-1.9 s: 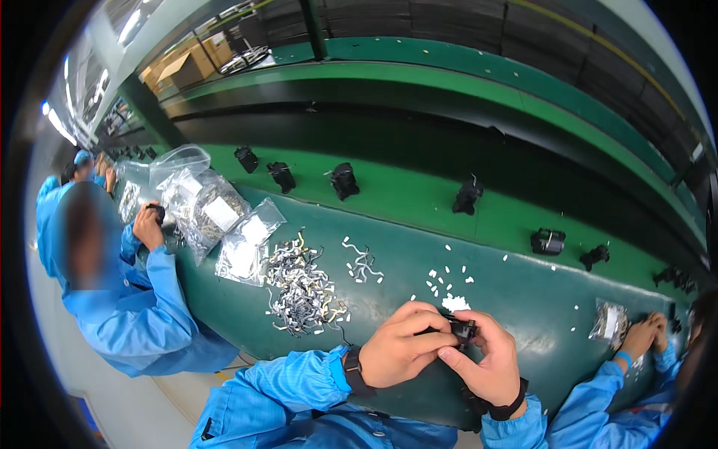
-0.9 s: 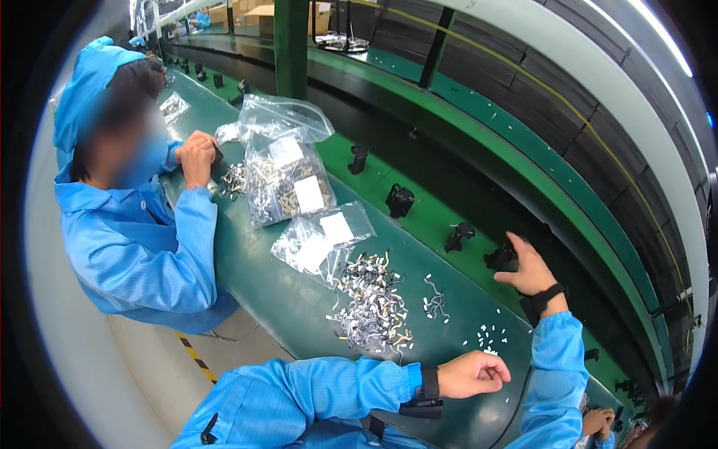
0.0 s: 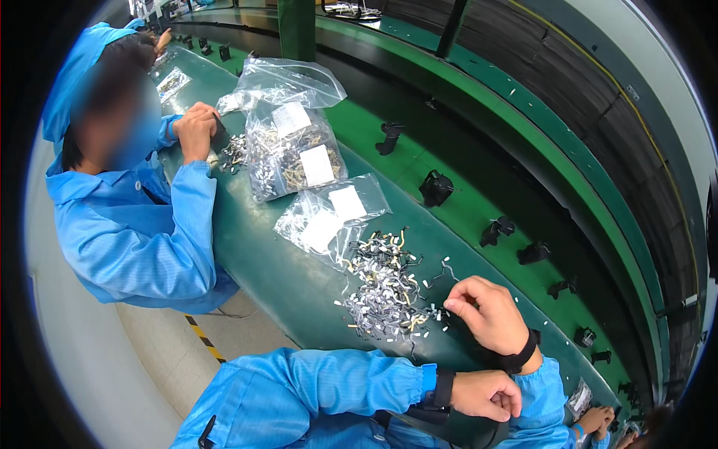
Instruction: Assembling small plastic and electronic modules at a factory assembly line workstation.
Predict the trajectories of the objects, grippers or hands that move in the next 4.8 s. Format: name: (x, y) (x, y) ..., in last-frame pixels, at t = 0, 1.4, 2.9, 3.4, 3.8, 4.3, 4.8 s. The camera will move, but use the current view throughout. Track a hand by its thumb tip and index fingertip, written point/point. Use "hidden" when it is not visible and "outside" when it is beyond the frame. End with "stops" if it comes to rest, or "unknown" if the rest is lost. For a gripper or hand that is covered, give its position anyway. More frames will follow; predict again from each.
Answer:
yellow and black flex cable: (439, 311) (462, 307) (520, 295) (524, 332) (513, 347) (498, 347) (501, 341)
right hand: (450, 304)/(455, 300) (478, 303)/(479, 287) (541, 297)/(539, 288) (544, 332)/(544, 324) (531, 351)/(533, 344) (510, 351)/(516, 344) (515, 349)/(518, 341)

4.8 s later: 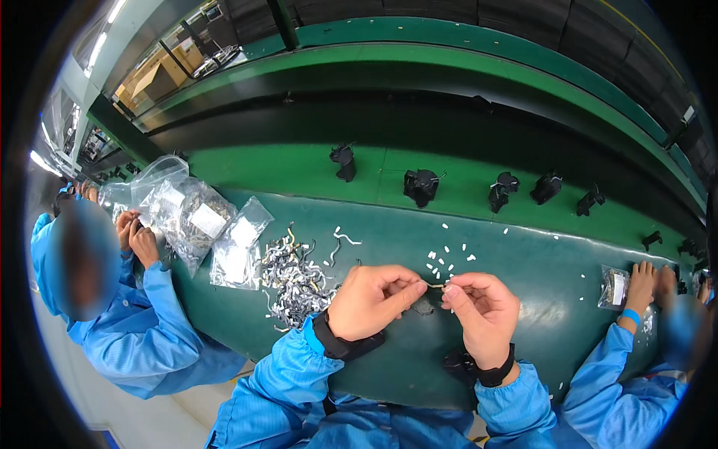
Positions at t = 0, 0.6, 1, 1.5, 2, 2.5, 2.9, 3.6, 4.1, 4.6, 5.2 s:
yellow and black flex cable: (434, 285) (330, 231) (393, 287) (428, 311) (427, 312) (416, 284) (418, 286) (418, 288) (420, 293) (436, 283) (436, 279)
thin dark flex cable: (423, 310) (369, 308) hidden hidden hidden hidden hidden hidden hidden hidden hidden
left hand: (419, 292)/(416, 287) (339, 227)/(350, 227) (400, 280)/(411, 280) (423, 314)/(426, 317) (422, 307)/(423, 310) (416, 283)/(424, 282) (416, 284)/(425, 284) (417, 283)/(427, 282) (427, 293)/(435, 293) (433, 289)/(439, 285) (436, 294)/(440, 292)
right hand: (452, 288)/(453, 276) (401, 332)/(390, 314) (436, 311)/(431, 293) (442, 313)/(438, 304) (443, 311)/(435, 297) (471, 290)/(461, 278) (478, 280)/(466, 265) (453, 290)/(456, 278) (439, 301)/(442, 289) (445, 294)/(448, 285) (448, 290)/(450, 280)

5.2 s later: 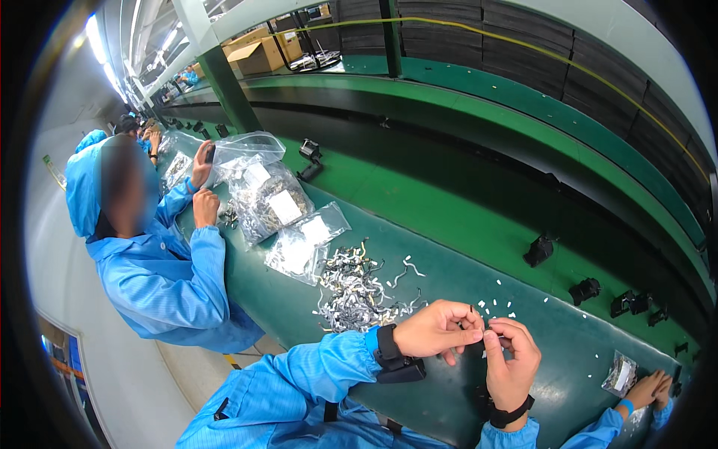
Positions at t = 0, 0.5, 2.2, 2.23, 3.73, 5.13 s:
black plastic module: (311, 172) (311, 172) hidden hidden (558, 384) (530, 361)
yellow and black flex cable: (482, 323) (489, 312) (503, 297) (504, 297) (561, 298) (549, 321)
left hand: (479, 336)/(481, 335) (475, 338)/(482, 335) (364, 187)/(370, 178) (349, 173)/(354, 167) (490, 367)/(518, 312) (477, 365)/(500, 350)
right hand: (490, 335)/(494, 327) (503, 328)/(502, 322) (516, 312)/(510, 312) (514, 311)/(508, 312) (568, 318)/(560, 312) (549, 335)/(543, 328)

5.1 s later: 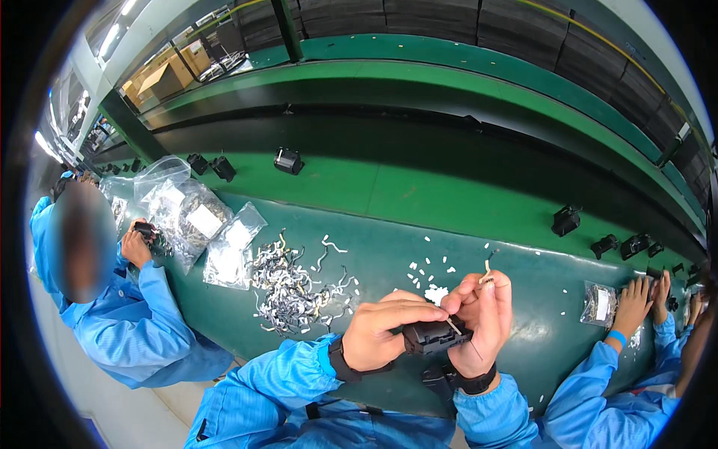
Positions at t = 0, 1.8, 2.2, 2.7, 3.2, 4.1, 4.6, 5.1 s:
black plastic module: (435, 335) (414, 314) (413, 305) (411, 300) (414, 307) (414, 314) (416, 303) (420, 318)
yellow and black flex cable: (487, 271) (421, 341) (415, 330) (402, 328) (398, 334) (405, 330) (415, 312) (417, 323)
left hand: (422, 332)/(439, 313) (411, 292)/(431, 268) (409, 288)/(428, 270) (411, 287)/(426, 275) (417, 298)/(430, 286) (416, 286)/(422, 297) (427, 330)/(430, 263) (425, 337)/(439, 294)
right hand: (491, 286)/(483, 279) (431, 343)/(442, 335) (426, 333)/(437, 325) (418, 334)/(427, 327) (415, 338)/(426, 330) (413, 344)/(411, 325) (433, 316)/(428, 305) (438, 325)/(430, 313)

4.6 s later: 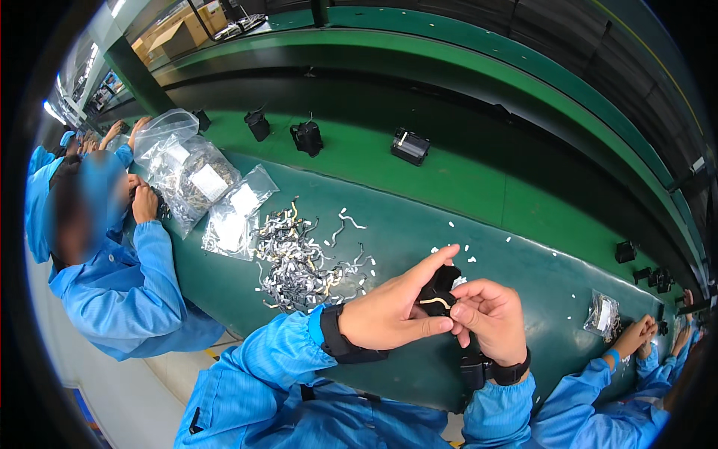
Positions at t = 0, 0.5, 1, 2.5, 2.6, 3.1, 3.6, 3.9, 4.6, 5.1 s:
black plastic module: (439, 292) (442, 310) (443, 313) (437, 293) (433, 290) (451, 300) (439, 259) (437, 261) (439, 272) (440, 280)
yellow and black flex cable: (435, 301) (437, 313) (435, 307) (427, 293) (423, 287) (461, 284) (452, 288) (457, 284) (460, 284) hidden
left hand: (448, 321)/(457, 251) (445, 329)/(462, 285) (444, 319)/(456, 288) (438, 302)/(442, 272) (436, 296)/(440, 270) (431, 289)/(449, 284) (434, 293)/(440, 281) (435, 295)/(440, 283) (436, 300)/(444, 288) (440, 303)/(445, 292)
right hand: (454, 307)/(449, 294) (460, 318)/(452, 303) (464, 320)/(461, 306) (446, 314)/(449, 305) (446, 309)/(451, 299) (469, 297)/(473, 286) (454, 301)/(457, 294) (455, 297)/(462, 291) (452, 294)/(457, 283) (423, 337)/(441, 332)

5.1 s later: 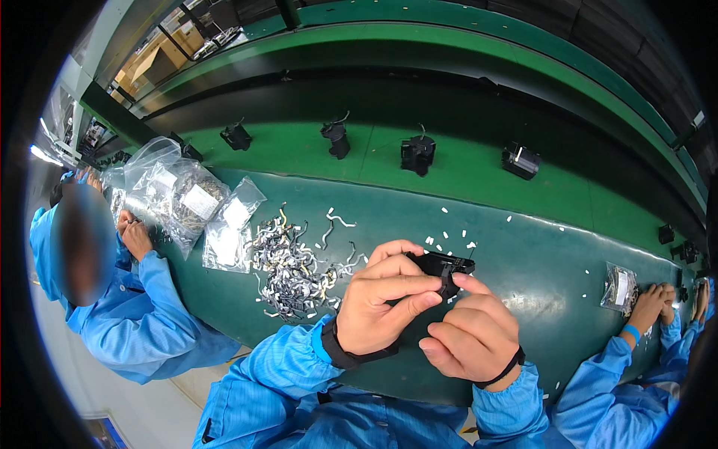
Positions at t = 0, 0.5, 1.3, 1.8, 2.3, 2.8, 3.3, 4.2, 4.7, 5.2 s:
black plastic module: (442, 271) (443, 265) (529, 190) (522, 160) (546, 172) stops
wavy gray flex cable with white tab: (340, 219) (340, 219) (340, 219) (340, 219) (339, 214) (465, 261) (463, 302) (456, 300) (449, 299) (460, 319)
left hand: (437, 298)/(441, 286) (439, 300)/(445, 288) (445, 287)/(454, 257) (466, 335)/(481, 321) (463, 373)/(480, 358) (452, 319)/(460, 311) (453, 313)/(457, 305) (447, 310)/(449, 304) (436, 283)/(441, 284) (455, 299)/(457, 309)
right hand: (421, 336)/(439, 330) (431, 326)/(446, 321) (514, 200)/(531, 163) (513, 177)/(517, 135) (344, 211)/(341, 202) (472, 243)/(471, 233) (472, 309)/(476, 296) (467, 301)/(466, 294) (486, 278)/(486, 270) (466, 306)/(464, 296)

